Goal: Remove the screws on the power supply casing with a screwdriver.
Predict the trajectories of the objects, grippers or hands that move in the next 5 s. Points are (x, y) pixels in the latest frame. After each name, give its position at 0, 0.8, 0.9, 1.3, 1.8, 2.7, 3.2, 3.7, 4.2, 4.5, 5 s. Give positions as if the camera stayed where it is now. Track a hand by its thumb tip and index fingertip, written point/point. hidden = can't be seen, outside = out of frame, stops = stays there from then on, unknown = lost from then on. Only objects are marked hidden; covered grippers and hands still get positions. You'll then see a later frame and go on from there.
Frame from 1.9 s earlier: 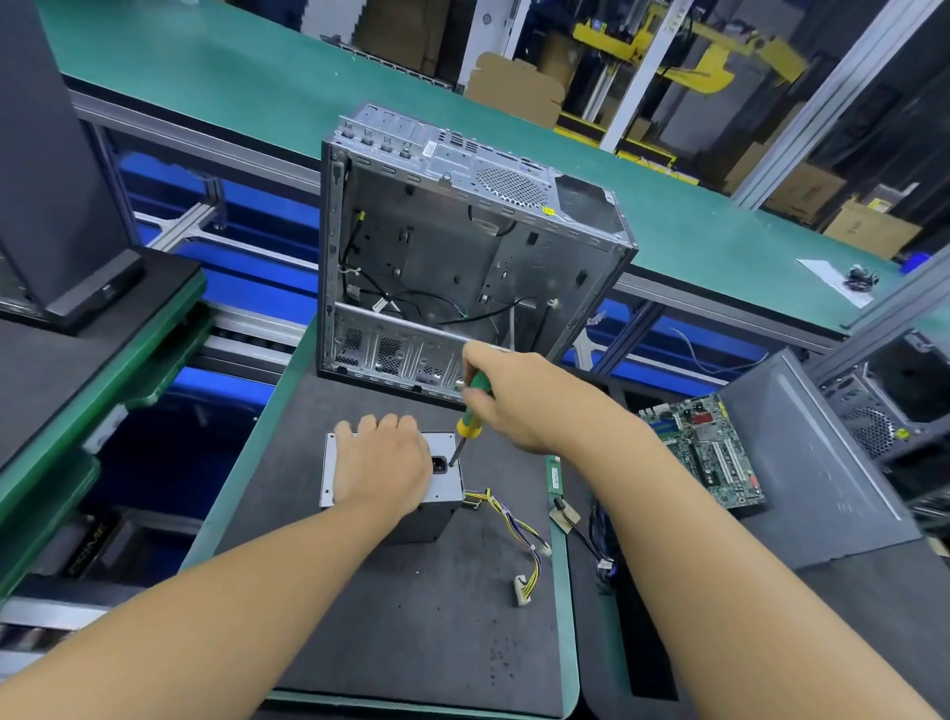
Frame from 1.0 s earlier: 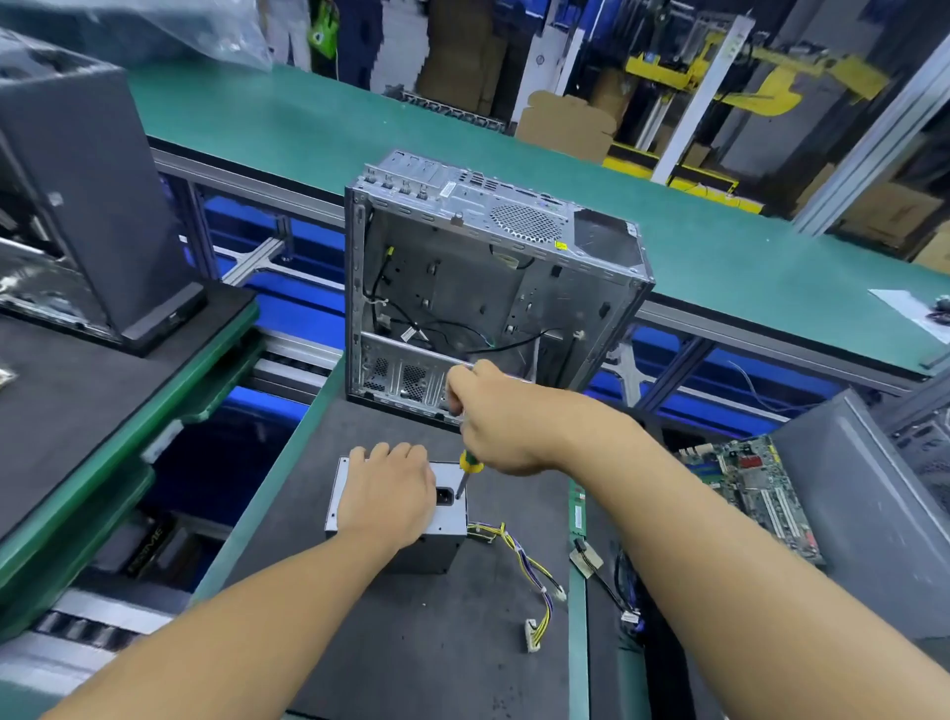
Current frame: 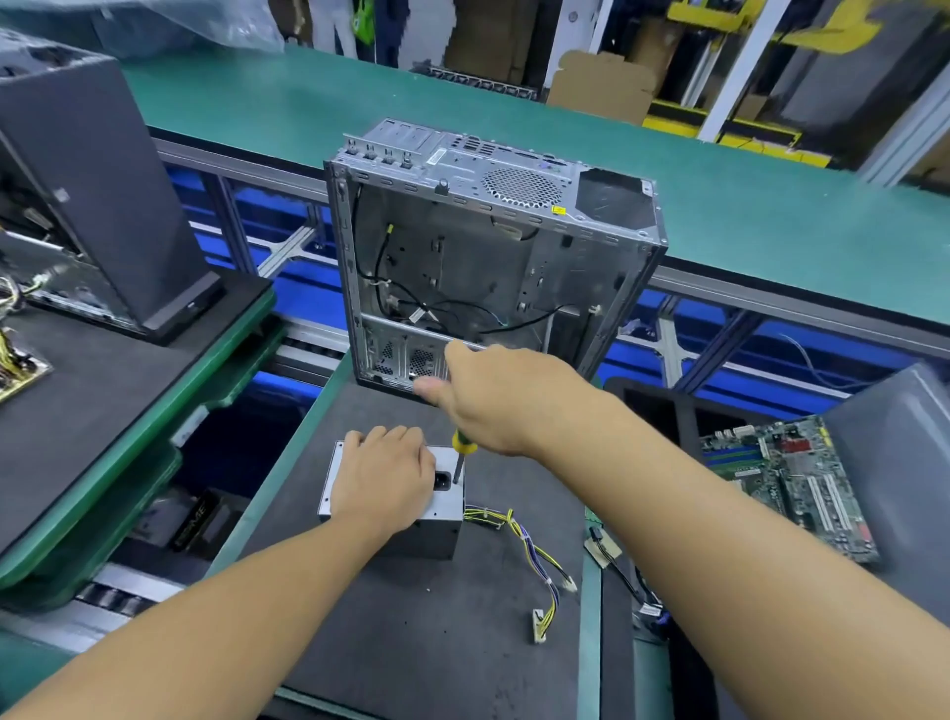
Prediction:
green and yellow screwdriver: (465, 444) (462, 439) (460, 441) (461, 438) (459, 456) (462, 407) (455, 443) (463, 435) stops
right hand: (433, 382)/(471, 382) (431, 377)/(459, 374) (452, 394)/(447, 385) (451, 384)/(451, 375) (453, 410)/(447, 388) (446, 418)/(451, 394) (430, 384)/(464, 375) (433, 360)/(473, 374) (449, 367)/(452, 374) (437, 352)/(469, 382) (451, 372)/(447, 369)

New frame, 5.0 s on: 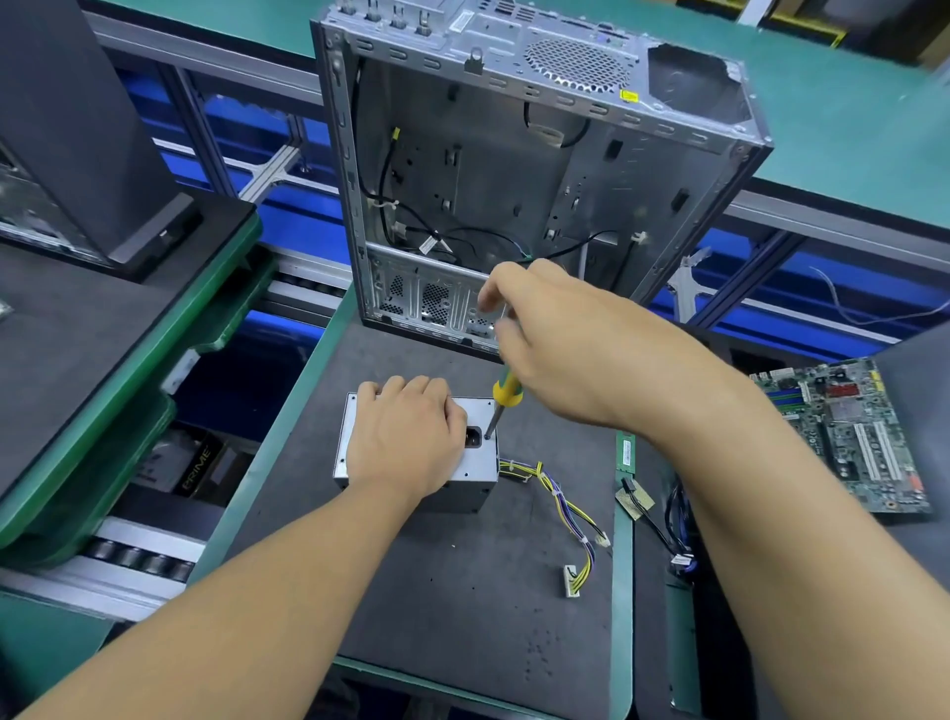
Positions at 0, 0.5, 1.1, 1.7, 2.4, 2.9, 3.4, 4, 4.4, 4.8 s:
left hand: (444, 395)/(434, 417) (463, 424)/(482, 420) (511, 463)/(481, 408) (511, 465)/(479, 411) (512, 465)/(481, 410) (515, 468)/(482, 408) (508, 457)/(485, 405) (510, 458)/(487, 403) (472, 438)/(482, 431) (474, 440)/(485, 432)
right hand: (495, 316)/(488, 312) (502, 339)/(484, 331) (487, 301)/(496, 316) (508, 364)/(493, 346) (508, 345)/(493, 339) (493, 346)/(503, 339) (485, 309)/(511, 325) (505, 340)/(501, 335) (516, 346)/(503, 332) (511, 358)/(497, 343)

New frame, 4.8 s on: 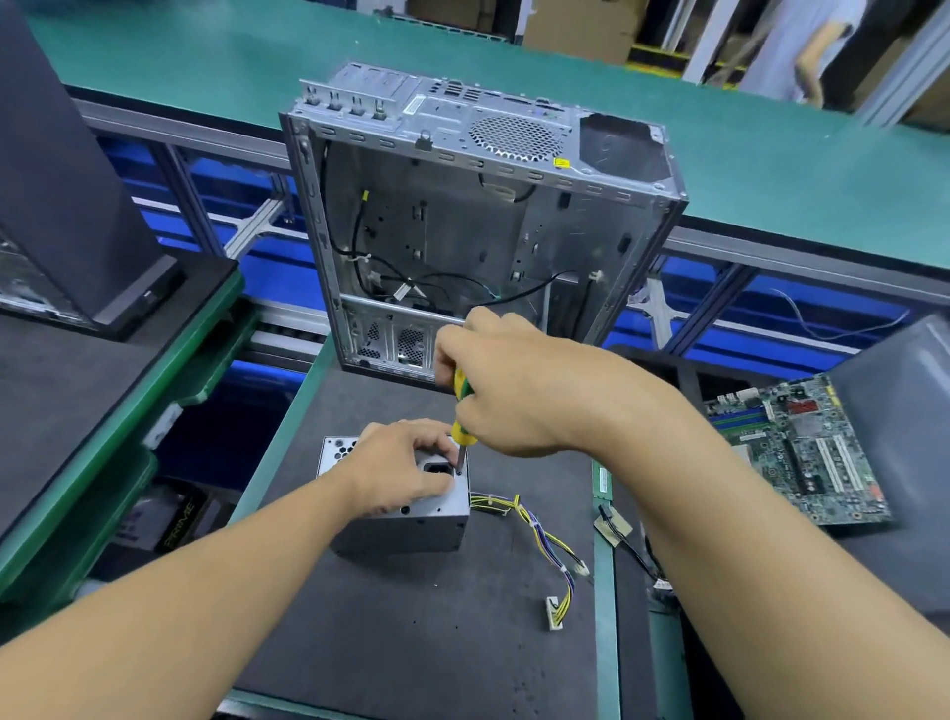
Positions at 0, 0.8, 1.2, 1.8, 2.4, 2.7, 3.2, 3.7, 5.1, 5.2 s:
green and yellow screwdriver: (463, 432) (464, 437) (472, 434) (464, 431) (464, 438) (461, 434) (493, 399) (545, 406) (798, 559) (741, 528)
left hand: (446, 477)/(457, 469) (448, 476)/(464, 465) (451, 476)/(469, 439) (451, 473)/(454, 455) (450, 478)/(450, 460) (452, 479)/(457, 459) (457, 484)/(461, 479) (515, 461)/(520, 450) (641, 524)/(665, 541) (618, 506)/(637, 515)
right hand: (465, 399)/(453, 386) (463, 403)/(451, 389) (480, 402)/(454, 387) (424, 371)/(459, 366) (457, 385)/(441, 378) (415, 365)/(461, 360) (484, 325)/(488, 328) (550, 329)/(555, 333) (820, 492)/(828, 492) (752, 463)/(767, 459)

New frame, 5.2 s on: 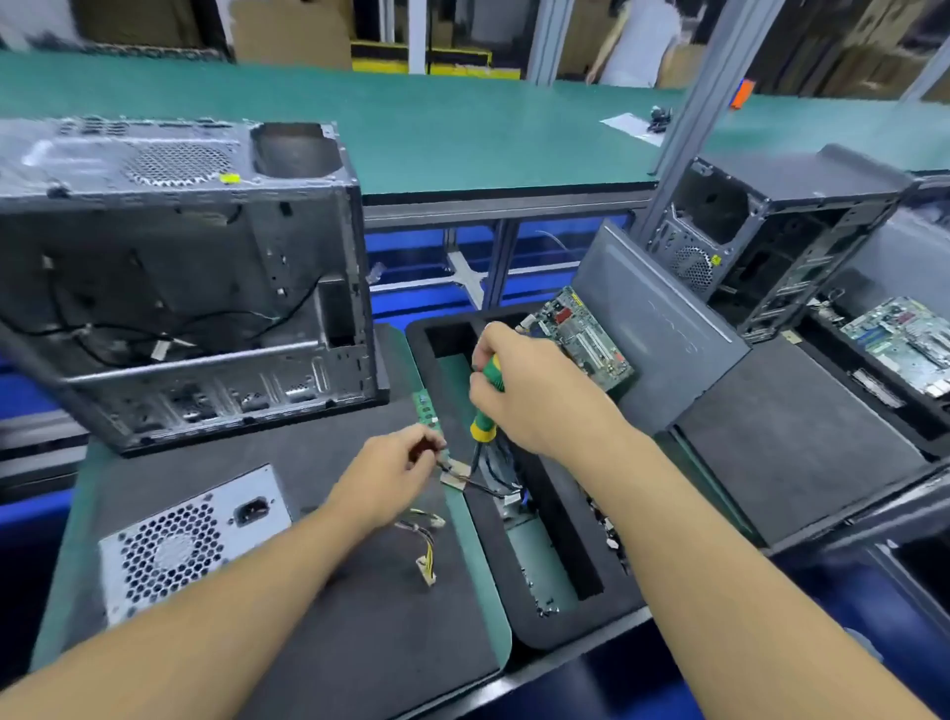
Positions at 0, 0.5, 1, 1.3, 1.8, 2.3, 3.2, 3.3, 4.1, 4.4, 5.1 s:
green and yellow screwdriver: (484, 425) (154, 465) (156, 494) (146, 496) (168, 489) (151, 490) (137, 493) (154, 491) (142, 496) (152, 487) (150, 490)
grey power supply with cables: (197, 543) (188, 565) (192, 561) (190, 559) (194, 560) (198, 555) stops
left hand: (428, 454)/(444, 453) (201, 562)/(212, 520) (235, 516)/(232, 519) (223, 513)/(226, 524) (244, 532)/(219, 477) (254, 521)/(216, 503) (241, 516)/(219, 499) stops
right hand: (474, 373)/(483, 366) (139, 399)/(145, 397) (138, 436)/(156, 437) (124, 440)/(149, 436) (128, 417)/(218, 410) (99, 434)/(166, 413) (113, 424)/(132, 434) (146, 440)/(147, 428) (125, 448)/(118, 441) (104, 419)/(142, 416) (89, 426)/(141, 416)

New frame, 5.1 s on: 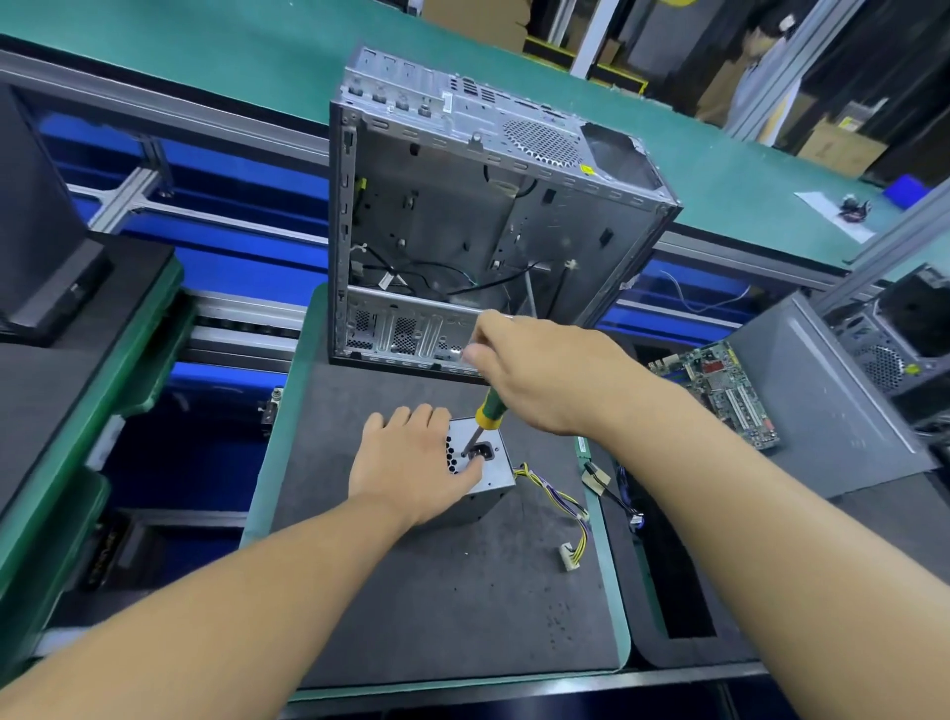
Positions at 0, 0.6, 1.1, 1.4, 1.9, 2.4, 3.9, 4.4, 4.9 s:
left hand: (477, 454)/(439, 432) (477, 456)/(437, 435) (478, 455)/(438, 432) (476, 455)/(440, 430) (478, 446)/(441, 424) (481, 448)/(441, 433) (485, 453)/(449, 431) (487, 451)/(452, 427) (468, 456)/(461, 428)
right hand: (472, 347)/(487, 350) (484, 399)/(474, 366) (462, 381)/(483, 362) (493, 393)/(477, 374) (486, 392)/(468, 375) (480, 374)/(466, 374) (486, 391)/(465, 376) (476, 398)/(478, 367) (460, 360)/(483, 363)

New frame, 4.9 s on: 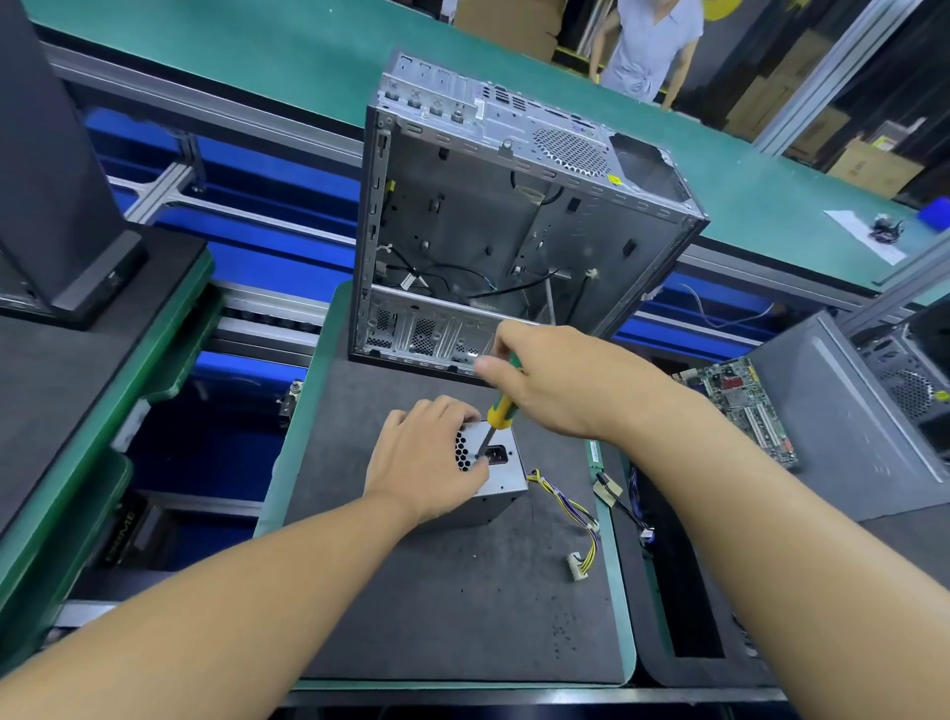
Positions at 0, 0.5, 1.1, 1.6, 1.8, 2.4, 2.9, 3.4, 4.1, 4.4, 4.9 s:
green and yellow screwdriver: (502, 413) (523, 402) (582, 423) (829, 531) (936, 593) (913, 555) (695, 445) (508, 380) (497, 387) (497, 387) (501, 398)
grey power supply with cables: (456, 474) (456, 473) (445, 474) (445, 474) (445, 474) (445, 474) (436, 469) (453, 476) stops
left hand: (482, 458)/(476, 430) (479, 469)/(478, 447) (534, 463)/(524, 467) (666, 538)/(684, 547) (691, 569)/(703, 579) (696, 512)/(684, 519) (583, 447)/(579, 429) (459, 433)/(457, 414) (458, 420)/(458, 419) stops
right hand: (480, 362)/(503, 366) (534, 349)/(534, 356) (597, 369)/(598, 375) (859, 483)/(848, 485) outside (928, 512)/(915, 514) (689, 394)/(687, 392) (511, 337)/(503, 346) (506, 347)/(501, 353) (503, 343)/(501, 350) (490, 352)/(534, 368)

